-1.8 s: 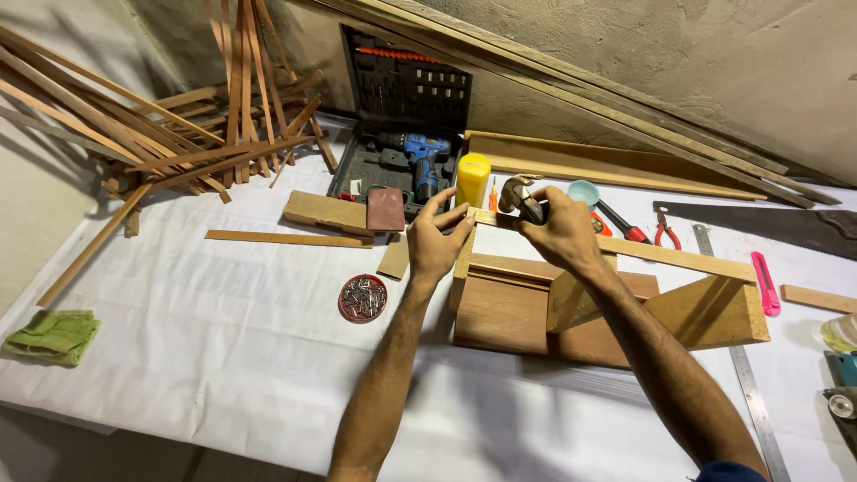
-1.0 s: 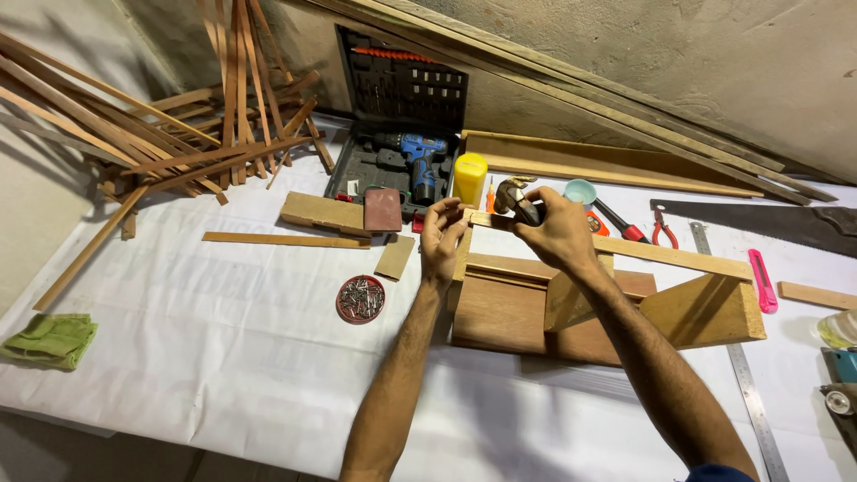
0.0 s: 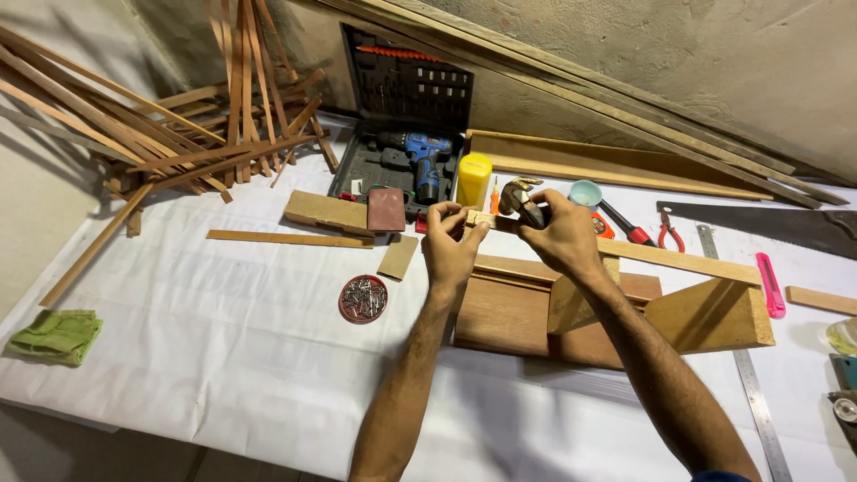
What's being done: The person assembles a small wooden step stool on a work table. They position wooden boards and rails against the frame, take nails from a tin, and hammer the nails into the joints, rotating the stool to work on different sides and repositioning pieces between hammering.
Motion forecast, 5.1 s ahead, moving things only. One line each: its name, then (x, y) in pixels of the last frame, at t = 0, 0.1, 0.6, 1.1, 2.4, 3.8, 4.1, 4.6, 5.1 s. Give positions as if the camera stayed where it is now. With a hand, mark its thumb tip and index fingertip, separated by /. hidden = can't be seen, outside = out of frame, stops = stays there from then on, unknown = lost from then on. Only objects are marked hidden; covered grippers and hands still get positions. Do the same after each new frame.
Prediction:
claw hammer with black handle: (525, 205) (524, 205) (522, 204) (512, 205) (499, 218) (490, 210) (488, 210) (545, 208) (740, 230)
long pale wooden rail: (611, 248) (610, 248) (612, 251) (610, 253) (607, 253) (607, 253) (607, 253) (607, 253) (590, 249)
left hand: (487, 224)/(460, 204) (490, 225)/(458, 204) (494, 230)/(461, 210) (499, 227)/(461, 210) (494, 233)/(460, 213) (493, 231)/(459, 211) (489, 233)/(461, 211) (494, 228)/(460, 200) (667, 284)/(665, 256)
right hand: (522, 225)/(532, 204) (521, 227)/(530, 207) (522, 223)/(528, 204) (505, 225)/(507, 203) (495, 231)/(497, 204) (489, 228)/(491, 205) (486, 232)/(486, 207) (535, 223)/(542, 205) (718, 245)/(733, 238)

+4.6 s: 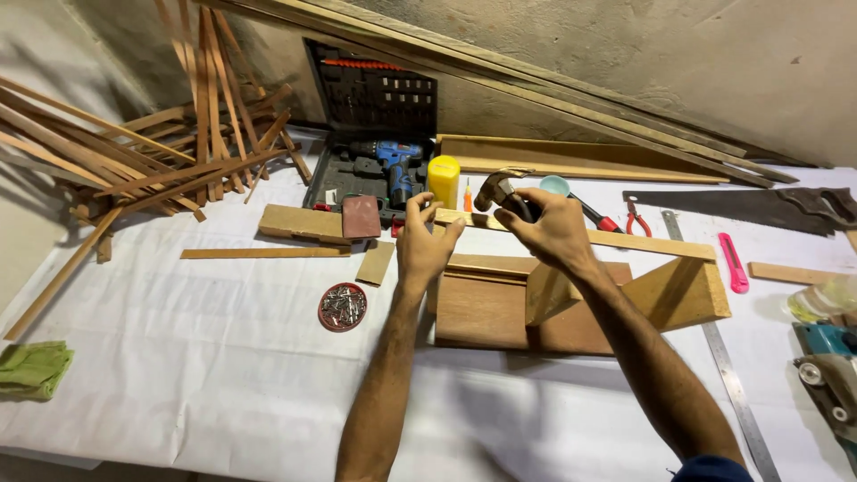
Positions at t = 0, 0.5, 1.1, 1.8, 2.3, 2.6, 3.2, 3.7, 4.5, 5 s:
claw hammer with black handle: (509, 197) (690, 205) (756, 255) (747, 257) (744, 258) (753, 260) (763, 250) (553, 250) (336, 275) (344, 277)
long pale wooden rail: (570, 234) (551, 233) (560, 229) (551, 225) (546, 228) (547, 226) (554, 233) (531, 229) stops
left hand: (463, 221)/(429, 196) (628, 261)/(624, 235) (689, 250)/(685, 248) (693, 247)/(677, 254) (696, 247)/(682, 253) (702, 252)/(696, 244) (688, 269)/(699, 245) (511, 279)/(506, 264) (305, 300)/(309, 290) (323, 295)/(326, 293)
right hand: (501, 212)/(507, 195) (671, 220)/(685, 214) (720, 263)/(717, 243) (711, 260)/(722, 241) (709, 262)/(719, 244) (717, 262)/(729, 243) (728, 259)/(737, 239) (522, 271)/(525, 238) (325, 295)/(336, 279) (340, 294)/(349, 279)

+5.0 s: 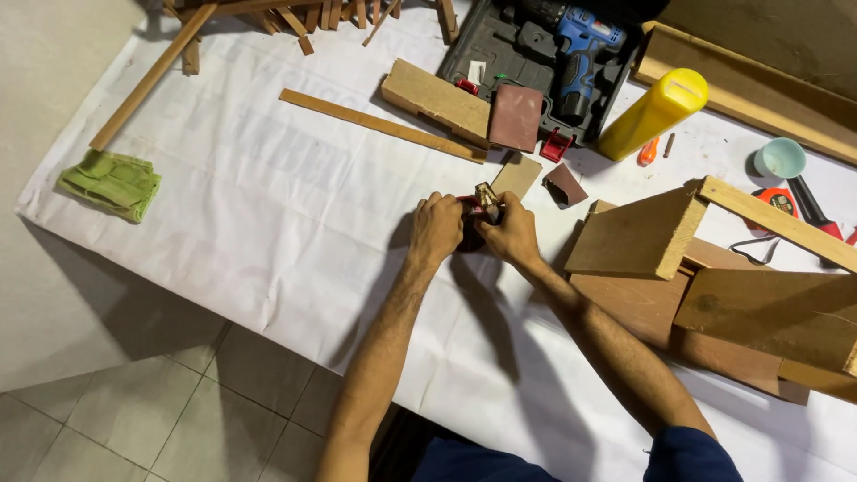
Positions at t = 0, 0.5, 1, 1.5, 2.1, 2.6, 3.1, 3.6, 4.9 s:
claw hammer with black handle: (489, 204) (488, 201) (495, 198) (554, 233) outside outside outside outside outside
small steel nail: hidden hidden (468, 220) (514, 247) (839, 327) outside hidden hidden hidden
left hand: (456, 215)/(459, 214) (463, 216)/(458, 208) (474, 227)/(468, 214) (503, 258)/(511, 244) (803, 333)/(826, 313) outside outside outside outside
right hand: (479, 223)/(494, 207) (480, 220)/(492, 204) (479, 222)/(496, 204) (515, 256)/(528, 240) (852, 348)/(851, 334) outside outside outside outside

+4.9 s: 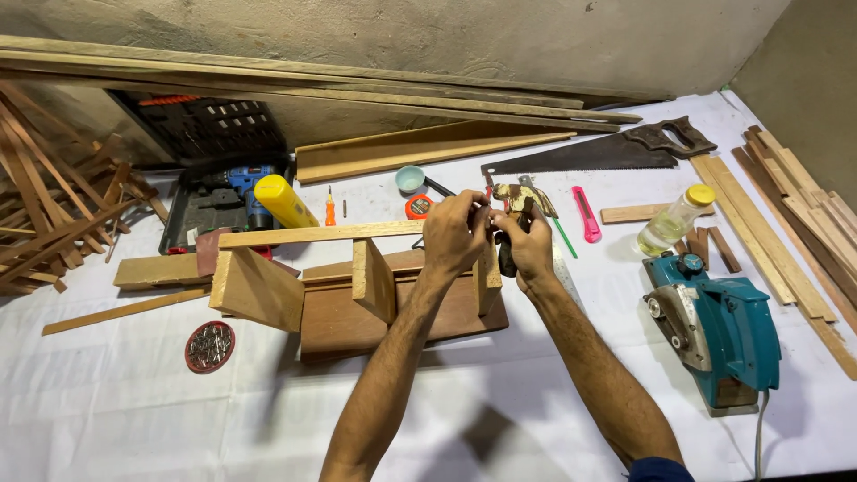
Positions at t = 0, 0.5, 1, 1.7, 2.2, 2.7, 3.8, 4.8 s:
left hand: (488, 209)/(484, 206) (481, 209)/(480, 205) (486, 216)/(483, 210) (485, 221)/(485, 214) (486, 225)/(485, 217) (485, 226)/(486, 218) (491, 241)/(470, 215) (491, 240)/(465, 219)
right hand: (496, 223)/(506, 204) (494, 217)/(497, 208) (493, 216)/(496, 210) (508, 212)/(510, 203) (509, 227)/(520, 220) (511, 222)/(521, 217) (508, 222)/(521, 232) (511, 227)/(516, 223)

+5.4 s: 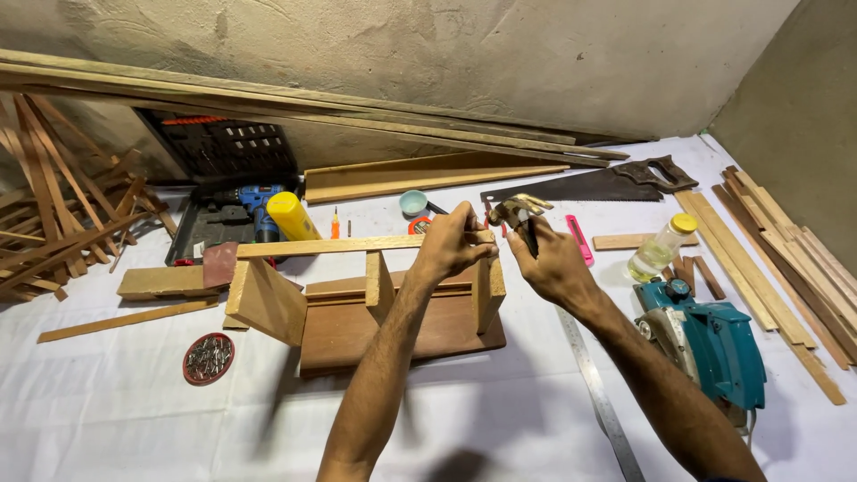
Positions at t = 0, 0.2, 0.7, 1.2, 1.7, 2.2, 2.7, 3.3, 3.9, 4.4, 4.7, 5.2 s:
claw hammer with black handle: (521, 218) (513, 222) (509, 221) (508, 223) (510, 219) (510, 224) (513, 218) (517, 227) (398, 211) (396, 213) (394, 217) (339, 225)
left hand: (497, 247)/(473, 229) (497, 247)/(471, 228) (494, 245)/(470, 229) (493, 247)/(468, 231) (493, 249)/(471, 233) (492, 248)/(470, 234) (489, 244)/(469, 231) (446, 245)/(435, 220) (379, 250)/(370, 237) (379, 248)/(371, 235) (380, 249)/(371, 236) (326, 260)/(314, 243)
right hand: (510, 236)/(515, 235) (505, 239)/(514, 244) (504, 240)/(517, 243) (505, 231)/(514, 240) (504, 234)/(514, 237) (505, 233)/(513, 238) (502, 233)/(513, 247) (496, 243)/(509, 244) (396, 241)/(401, 221) (387, 237)/(402, 226) (384, 238)/(399, 225) (334, 255)/(336, 235)

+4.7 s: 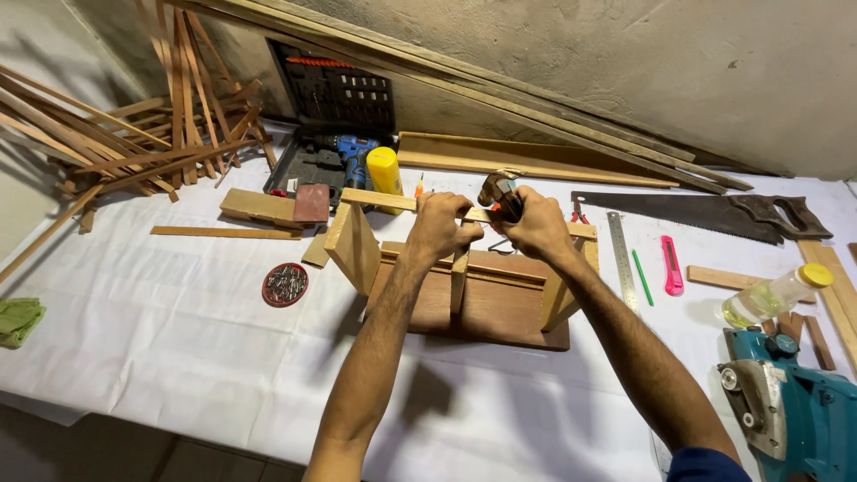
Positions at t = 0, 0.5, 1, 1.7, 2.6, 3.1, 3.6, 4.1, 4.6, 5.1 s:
claw hammer with black handle: (503, 197) (454, 192) (297, 241) (292, 258) (289, 251) (259, 230) (321, 202) (463, 182) (474, 184) (477, 183)
small steel nail: hidden hidden hidden hidden (273, 265) (257, 252) (305, 231) (438, 206) (453, 198) (457, 201)
left hand: (481, 226)/(474, 211) (430, 225)/(422, 205) (277, 265)/(271, 264) (275, 285)/(274, 276) (272, 269)/(273, 262) (253, 254)/(257, 250) (302, 233)/(305, 224) (435, 208)/(436, 202) (452, 201)/(453, 195) (455, 204)/(457, 201)
right hand: (488, 216)/(505, 206) (442, 221)/(448, 202) (290, 274)/(301, 259) (290, 279)/(297, 267) (284, 269)/(293, 259) (248, 253)/(262, 242) (304, 233)/(319, 219) (443, 209)/(464, 196) (463, 207)/(475, 194) (464, 210)/(479, 196)

